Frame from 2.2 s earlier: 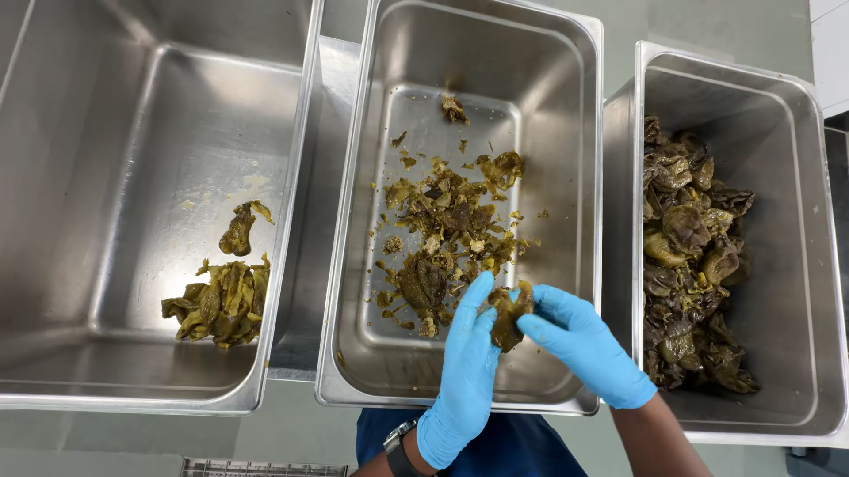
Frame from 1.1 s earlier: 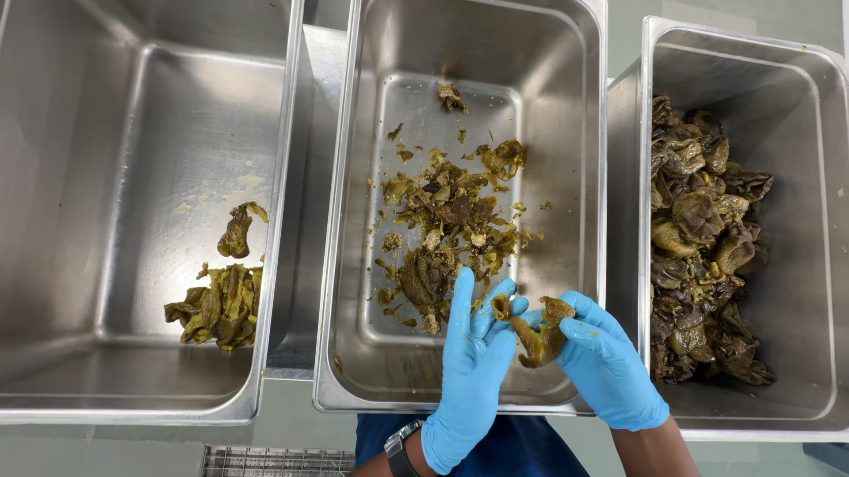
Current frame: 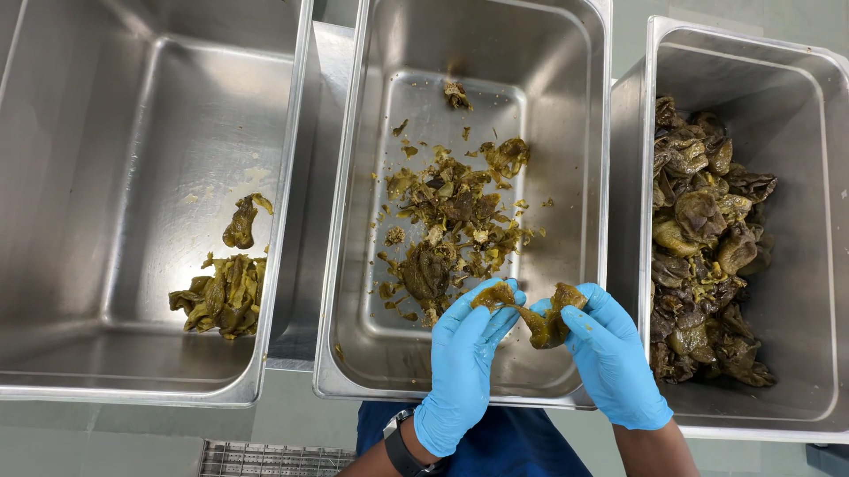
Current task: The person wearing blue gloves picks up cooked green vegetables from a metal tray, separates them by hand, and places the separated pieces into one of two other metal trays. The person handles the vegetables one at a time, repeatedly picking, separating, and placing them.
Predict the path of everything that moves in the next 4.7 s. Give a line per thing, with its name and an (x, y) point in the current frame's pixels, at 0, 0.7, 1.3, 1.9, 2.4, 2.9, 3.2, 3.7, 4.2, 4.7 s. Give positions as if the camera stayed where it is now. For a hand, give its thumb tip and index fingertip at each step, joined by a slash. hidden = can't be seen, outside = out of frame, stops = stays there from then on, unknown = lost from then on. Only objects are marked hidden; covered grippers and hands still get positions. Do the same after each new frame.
torn strip of cooked green pepper: (545, 322) (529, 321) (446, 360) hidden hidden hidden hidden hidden hidden hidden
whole cooked green pepper: (426, 273) (426, 273) (426, 273) (426, 273) (426, 273) (426, 273) (426, 273) (452, 243) (421, 235) (394, 260)
left hand: (484, 309)/(503, 283) (472, 317)/(478, 269) (359, 372)/(398, 306) outside outside/(12, 408) (374, 405)/(385, 364) (368, 402)/(359, 360) (468, 255)/(451, 237) (437, 245)/(427, 235) (416, 265)/(399, 273)
right hand: (573, 310)/(568, 299) (564, 308)/(535, 282) (507, 339)/(441, 295) (73, 208)/(145, 174) (252, 160)/(256, 116) (643, 214)/(631, 208) (744, 245)/(742, 228) (830, 319)/(828, 314) (794, 290)/(805, 283) (752, 294)/(759, 282)

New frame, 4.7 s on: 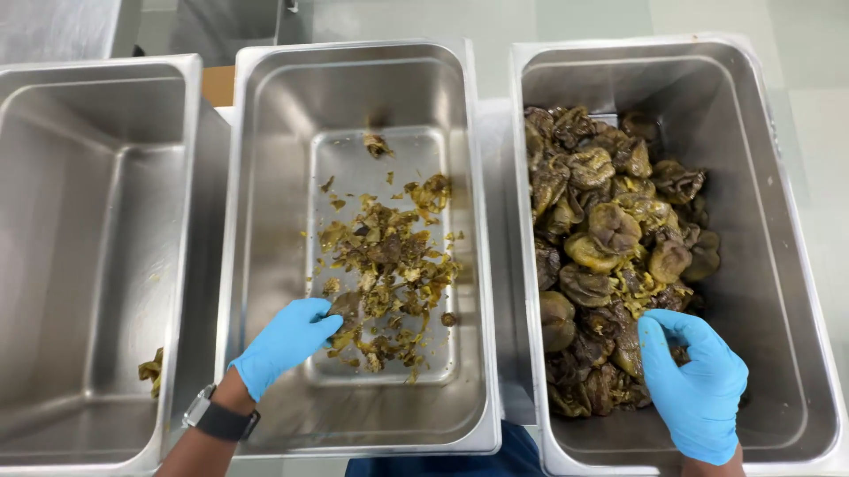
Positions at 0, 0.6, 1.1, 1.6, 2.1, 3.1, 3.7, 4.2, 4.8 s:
whole cooked green pepper: (345, 310) (384, 386) (368, 378) (392, 375) (383, 369) (380, 370) (375, 368) stops
left hand: (338, 321)/(326, 328) (363, 387)/(377, 388) (360, 415)/(355, 357) (354, 388)/(367, 374) (345, 368)/(362, 380) (351, 378)/(364, 380) (348, 376)/(363, 367) (348, 376)/(363, 369) (346, 380)/(361, 375)
right hand: (647, 325)/(655, 312) (379, 420)/(335, 369) (383, 396)/(365, 365) (395, 379)/(386, 366) (371, 373)/(364, 357) (367, 380)/(367, 376) (363, 378)/(363, 377) (365, 376)/(368, 376) (364, 373)/(365, 370)

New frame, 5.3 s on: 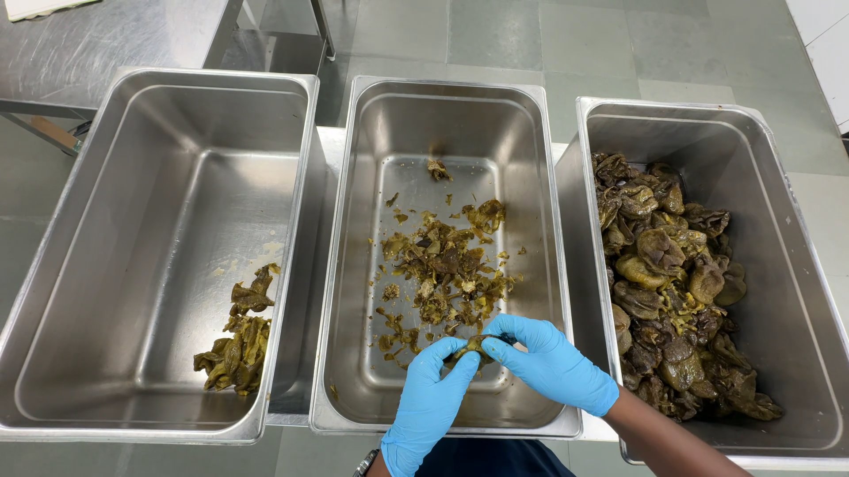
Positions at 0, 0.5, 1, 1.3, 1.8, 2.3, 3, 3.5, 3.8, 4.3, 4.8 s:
whole cooked green pepper: (474, 351) (474, 351) (477, 355) (480, 360) (484, 360) (486, 356) (477, 359) (467, 357) (465, 356) (457, 344) (440, 342)
left hand: (476, 357)/(482, 355) (473, 356)/(480, 356) (473, 354)/(481, 361) (470, 357)/(478, 367) (453, 355)/(461, 343) (474, 361)/(484, 360) (455, 344)/(467, 337) (443, 340)/(453, 334) (437, 339)/(451, 328) (426, 335)/(440, 325) (413, 337)/(430, 317)
right hand: (487, 347)/(483, 350) (486, 349)/(484, 351) (484, 349)/(473, 339) (483, 347)/(474, 347) (492, 338)/(480, 334) (492, 335)/(484, 337) (474, 357)/(463, 333) (468, 376)/(457, 341) (469, 380)/(457, 348) (482, 372)/(473, 363) (488, 373)/(477, 339)

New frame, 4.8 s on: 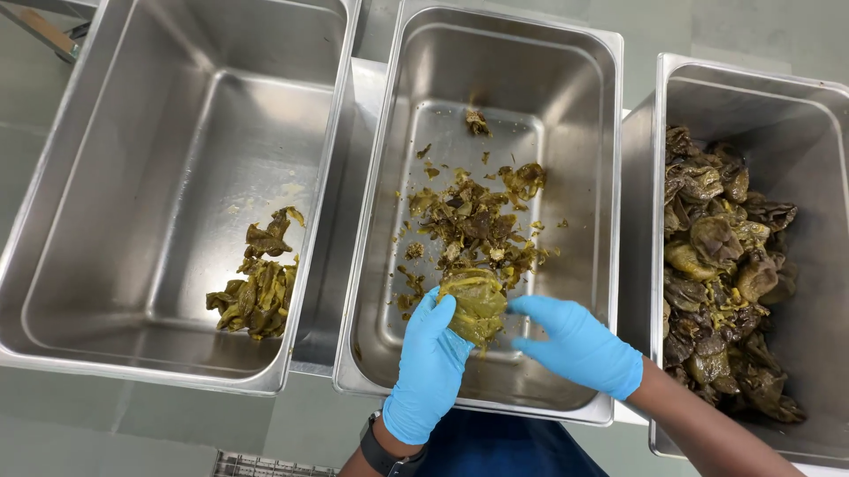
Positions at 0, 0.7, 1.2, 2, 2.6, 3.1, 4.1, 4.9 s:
whole cooked green pepper: (474, 305) (475, 311) (476, 305) (477, 305) (447, 290) (464, 294) (480, 306) (503, 345)
left hand: (447, 296)/(464, 277) (459, 303)/(471, 288) (459, 305)/(467, 284) (465, 308)/(469, 281) (442, 300)/(438, 278) (439, 300)/(451, 289) (457, 308)/(466, 300) (495, 336)/(504, 345)
right hand: (513, 341)/(506, 305) (531, 342)/(498, 325) (538, 350)/(524, 340) (528, 347)/(516, 332) (527, 306)/(516, 300) (524, 299)/(504, 276) (532, 334)/(522, 323) (506, 330)/(500, 326)

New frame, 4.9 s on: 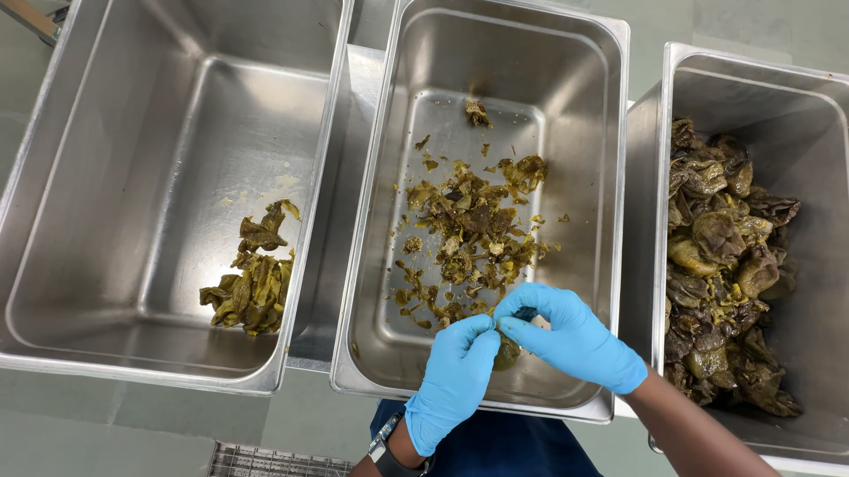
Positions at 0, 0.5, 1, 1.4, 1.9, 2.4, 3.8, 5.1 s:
whole cooked green pepper: (503, 344) (502, 349) (506, 347) (507, 343) (507, 340) (502, 338) (495, 324) (491, 316)
left hand: (495, 335)/(503, 344) (497, 332)/(496, 350) (497, 320)/(494, 342) (496, 314)/(497, 338) (500, 317)/(498, 337) (487, 308)/(486, 328) (505, 330)/(490, 287) (494, 326)/(473, 275)
right hand: (506, 328)/(500, 324) (519, 346)/(505, 335) (519, 344)/(507, 333) (520, 359)/(494, 331) (514, 341)/(501, 326) (520, 364)/(493, 331) (549, 340)/(512, 302) (516, 345)/(500, 306)

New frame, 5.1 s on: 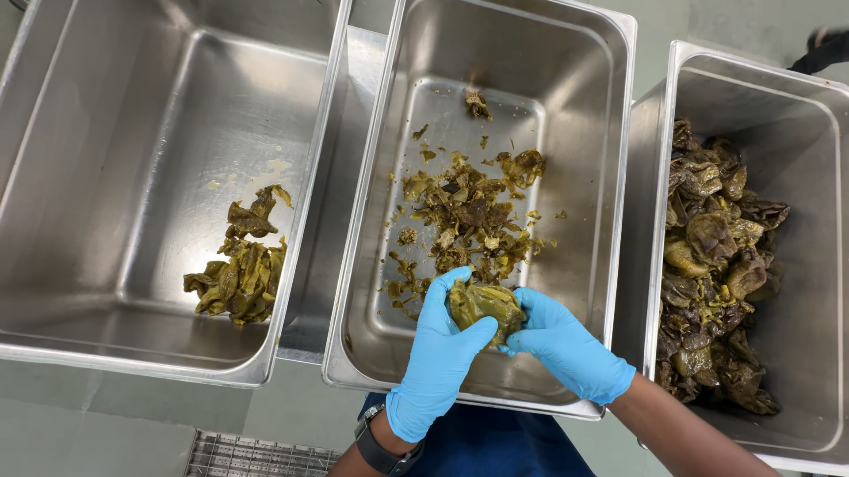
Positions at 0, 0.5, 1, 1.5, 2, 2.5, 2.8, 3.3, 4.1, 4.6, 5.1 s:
whole cooked green pepper: (486, 311) (469, 305) (468, 302) (481, 313) (470, 306) (470, 309) (482, 314) (486, 317) (465, 306) (459, 298) (475, 295)
left hand: (489, 322)/(469, 270) (472, 310)/(448, 269) (470, 310)/(446, 268) (483, 316)/(464, 273) (473, 311)/(452, 271) (472, 313)/(452, 271) (484, 325)/(471, 275) (482, 325)/(471, 275) (465, 312)/(447, 269) (453, 301)/(437, 265) (460, 306)/(452, 264)
right hand: (510, 341)/(494, 301) (511, 343)/(534, 334) (524, 342)/(496, 300) (509, 327)/(501, 312) (515, 337)/(531, 331) (525, 332)/(507, 293) (518, 325)/(507, 311) (528, 344)/(509, 318) (518, 334)/(509, 318) (512, 337)/(522, 340) (491, 333)/(488, 308)

